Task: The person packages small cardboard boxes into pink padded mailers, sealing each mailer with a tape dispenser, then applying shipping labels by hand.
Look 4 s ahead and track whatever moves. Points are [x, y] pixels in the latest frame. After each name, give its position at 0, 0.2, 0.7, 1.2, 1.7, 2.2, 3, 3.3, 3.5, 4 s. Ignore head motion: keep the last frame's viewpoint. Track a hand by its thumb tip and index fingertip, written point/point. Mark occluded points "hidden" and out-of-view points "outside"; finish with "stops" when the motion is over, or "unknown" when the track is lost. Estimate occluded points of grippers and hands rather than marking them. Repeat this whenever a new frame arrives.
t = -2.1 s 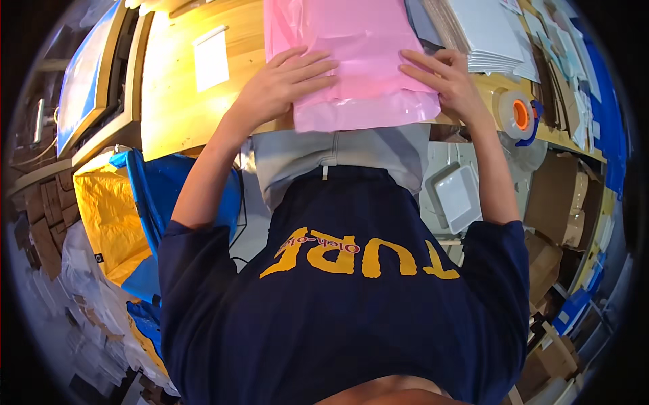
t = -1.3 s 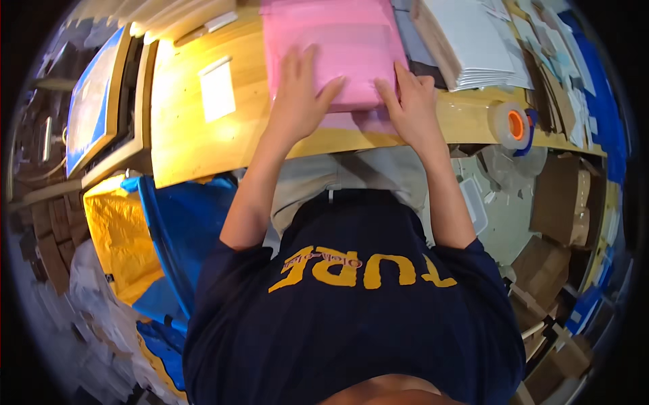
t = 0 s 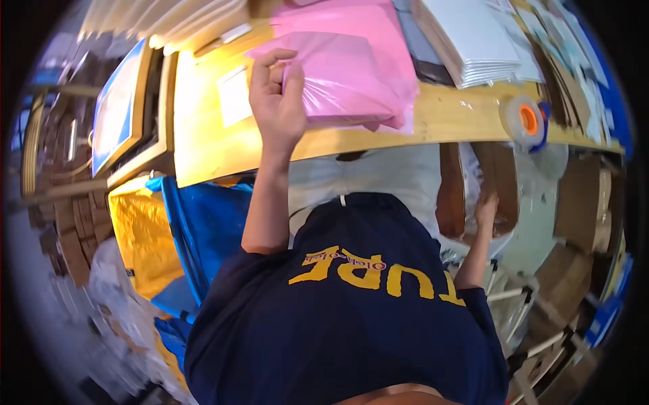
pink mailer parcel: [337, 79] [291, 84] [376, 107] [343, 68] [341, 67] [346, 59] [347, 41] [347, 41] [347, 41] [371, 61]
blue and orange tape dispenser: [527, 122] [527, 122] [527, 122] [527, 122] [527, 122] [527, 122] [531, 132] [529, 118] [479, 78] [494, 70]
left hand: [294, 74]/[287, 61] [257, 99]/[249, 93] [346, 156]/[341, 168] [277, 51]/[252, 31] [270, 51]/[254, 33] [325, 43]/[301, 16] [316, 60]/[321, 37] [442, 85]/[451, 75] [406, 56]/[400, 46] [347, 84]/[338, 31]
right hand: [494, 192]/[500, 185] [466, 162]/[471, 151] [415, 116]/[410, 97] [395, 49]/[406, 27] [410, 33]/[408, 20] [376, 48]/[384, 22] [538, 135]/[550, 125] [526, 123]/[547, 104] [488, 92]/[480, 65] [499, 87]/[512, 54]

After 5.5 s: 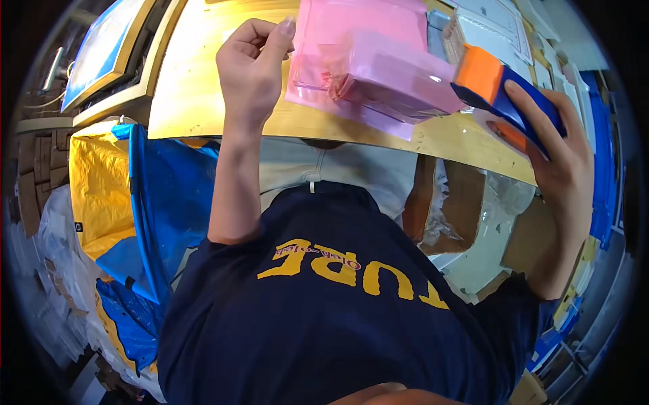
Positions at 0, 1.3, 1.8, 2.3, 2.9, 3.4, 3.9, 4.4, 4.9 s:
pink mailer parcel: [398, 77] [361, 59] [323, 59] [315, 71] [291, 65] [289, 88] [283, 82] [276, 83] [287, 83]
blue and orange tape dispenser: [505, 101] [438, 105] [449, 83] [414, 101] [392, 93] [377, 102] [379, 117] [374, 119] [381, 118]
left hand: [287, 34]/[291, 43] [351, 78]/[349, 20] [302, 81]/[310, 26] [316, 104]/[327, 41] [276, 92]/[283, 24] [267, 100]/[285, 41] [269, 110]/[259, 46] [261, 109]/[260, 40] [279, 104]/[276, 37]
right hand: [513, 128]/[503, 85] [454, 125]/[435, 97] [457, 107]/[439, 71] [435, 137]/[416, 103] [412, 120]/[392, 82] [395, 122]/[378, 90] [397, 144]/[382, 98] [397, 142]/[371, 98] [406, 149]/[379, 102]

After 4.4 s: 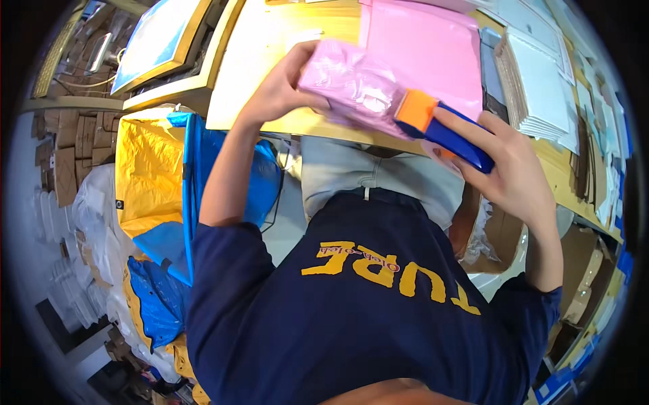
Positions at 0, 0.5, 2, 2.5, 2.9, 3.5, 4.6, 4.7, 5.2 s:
pink mailer parcel: [352, 86] [362, 88] [276, 75] [295, 92] [317, 95] [312, 93] [386, 73] [398, 70] [398, 70]
blue and orange tape dispenser: [442, 132] [449, 131] [372, 81] [370, 78] [391, 71] [403, 89] [486, 145] [496, 167] [553, 184]
white shipping label: [306, 42] [306, 42] [306, 42] [306, 42] [306, 42] [306, 42] [306, 42] [306, 42] [379, 38]
left hand: [333, 109]/[333, 43] [350, 107]/[349, 43] [248, 73]/[239, 35] [287, 108]/[285, 48] [317, 104]/[311, 57] [348, 107]/[333, 48] [339, 39]/[335, 37] [324, 30]/[313, 23] [351, 64]/[352, 57]
right hand: [458, 156]/[439, 111] [465, 162]/[446, 116] [387, 103]/[365, 67] [379, 92]/[358, 64] [403, 91]/[357, 59] [435, 105]/[398, 75] [499, 147]/[499, 119] [512, 165]/[517, 140] [563, 183]/[570, 177]

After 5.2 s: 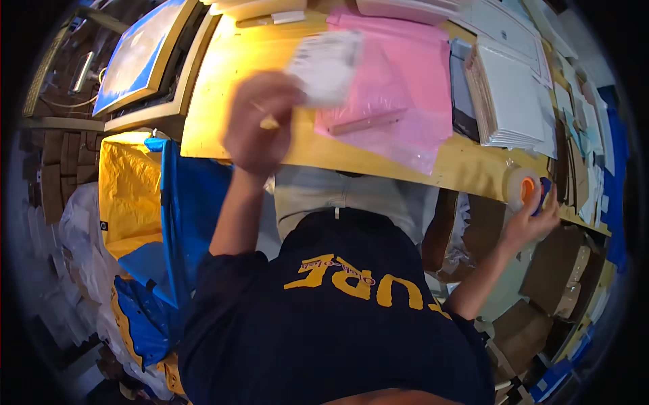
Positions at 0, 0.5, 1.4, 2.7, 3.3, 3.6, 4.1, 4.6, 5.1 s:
pink mailer parcel: [367, 89] [367, 89] [367, 89] [367, 89] [347, 87] [324, 86] [299, 82] [124, 63] [125, 59]
white shipping label: [324, 69] [427, 146] [386, 180] [360, 80] [356, 81] [329, 79] [307, 72] [176, 52] [116, 57]
white label backing paper: hidden hidden hidden [320, 146] [460, 208] [489, 232] hidden hidden hidden
left hand: [298, 99]/[298, 94] [394, 196]/[398, 177] [373, 188]/[382, 186] [314, 162]/[317, 157] [360, 100]/[349, 66] [303, 79]/[291, 75] [247, 75]/[260, 85] [143, 50]/[148, 45] [130, 54]/[120, 46]
right hand: [537, 190]/[545, 182] [419, 164]/[450, 129] [389, 190]/[379, 171] [381, 134]/[372, 114] [462, 208]/[462, 200] [486, 227]/[488, 226] [382, 207]/[379, 202] [394, 198]/[389, 193] [403, 223]/[400, 227]

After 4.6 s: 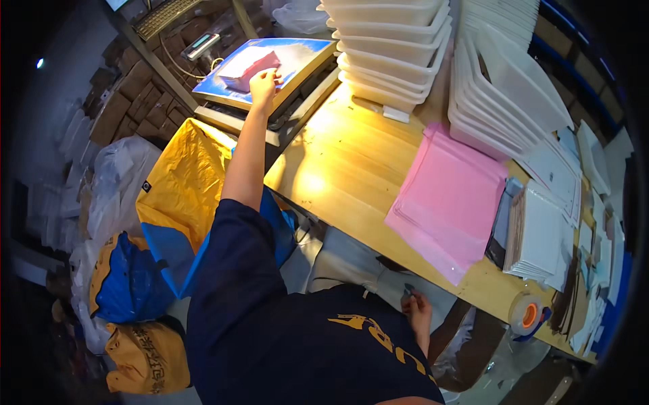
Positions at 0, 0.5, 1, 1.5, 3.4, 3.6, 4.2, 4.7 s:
pink mailer parcel: [248, 71] [246, 66] [236, 67] [212, 197] hidden hidden hidden hidden
white shipping label: [299, 95] [239, 58] [232, 60] hidden hidden hidden hidden hidden
white plastic tray: [522, 81] [522, 81] [522, 81] [542, 70] hidden outside outside hidden
gray product packet: hidden hidden hidden [543, 76] [451, 198] stops
gray product packet: hidden hidden hidden [522, 54] [425, 149] stops
white shipping label: hidden hidden hidden hidden [436, 194] [415, 179] [417, 165] [458, 158]
left hand: [269, 71]/[275, 71] [253, 65]/[247, 51] [234, 69]/[228, 69] [190, 200]/[183, 197] [413, 190]/[430, 177] [407, 178]/[417, 168] [405, 158]/[410, 156] [440, 151]/[444, 133]
right hand: [413, 298]/[410, 292] [415, 319]/[411, 322] [555, 150]/[543, 148] [583, 90]/[584, 96] unknown

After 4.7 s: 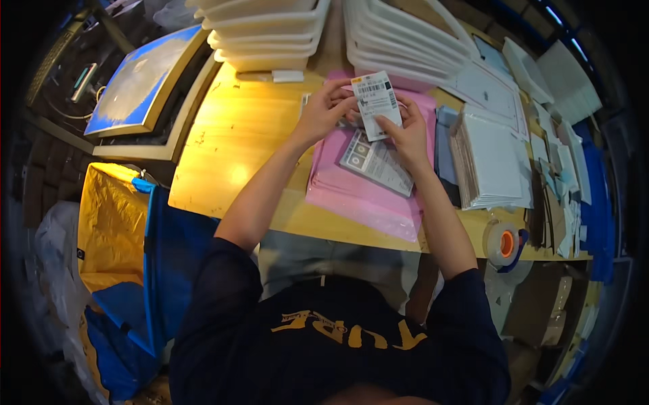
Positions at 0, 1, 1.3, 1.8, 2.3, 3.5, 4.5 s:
gray product packet: [377, 164] [377, 164] [377, 164] [380, 144] [433, 104] hidden hidden
white shipping label: [376, 104] [283, 95] [274, 102] stops
white bubble mailer: [493, 157] [486, 156] [481, 140] [338, 96] [339, 168] [375, 136] [389, 160]
left hand: [354, 101]/[353, 79] [282, 80]/[282, 72] [355, 106]/[358, 84] [304, 78]/[278, 62] [337, 125]/[337, 118] [344, 100]/[322, 70] [364, 128]/[374, 108]
right hand: [384, 117]/[391, 97] [487, 139]/[509, 136] [488, 131]/[495, 129] [396, 154]/[402, 116] [462, 111]/[476, 102] [442, 116]/[432, 110] [419, 125]/[424, 115]

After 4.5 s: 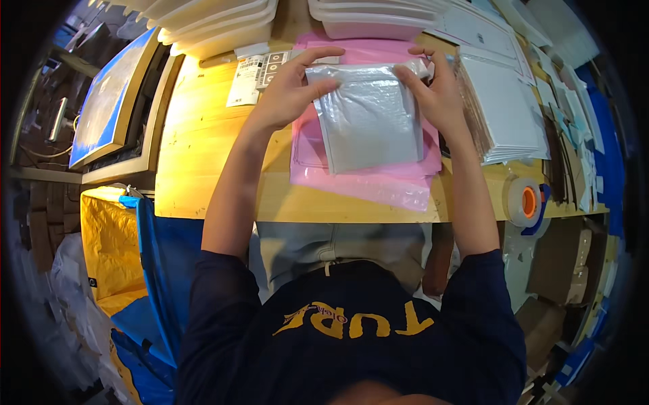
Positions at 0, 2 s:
gray product packet: [276, 69] [384, 51]
white bubble mailer: [369, 116] [329, 155]
left hand: [337, 87]/[344, 61] [323, 102]/[326, 95]
right hand: [402, 72]/[407, 59] [430, 52]/[432, 39]

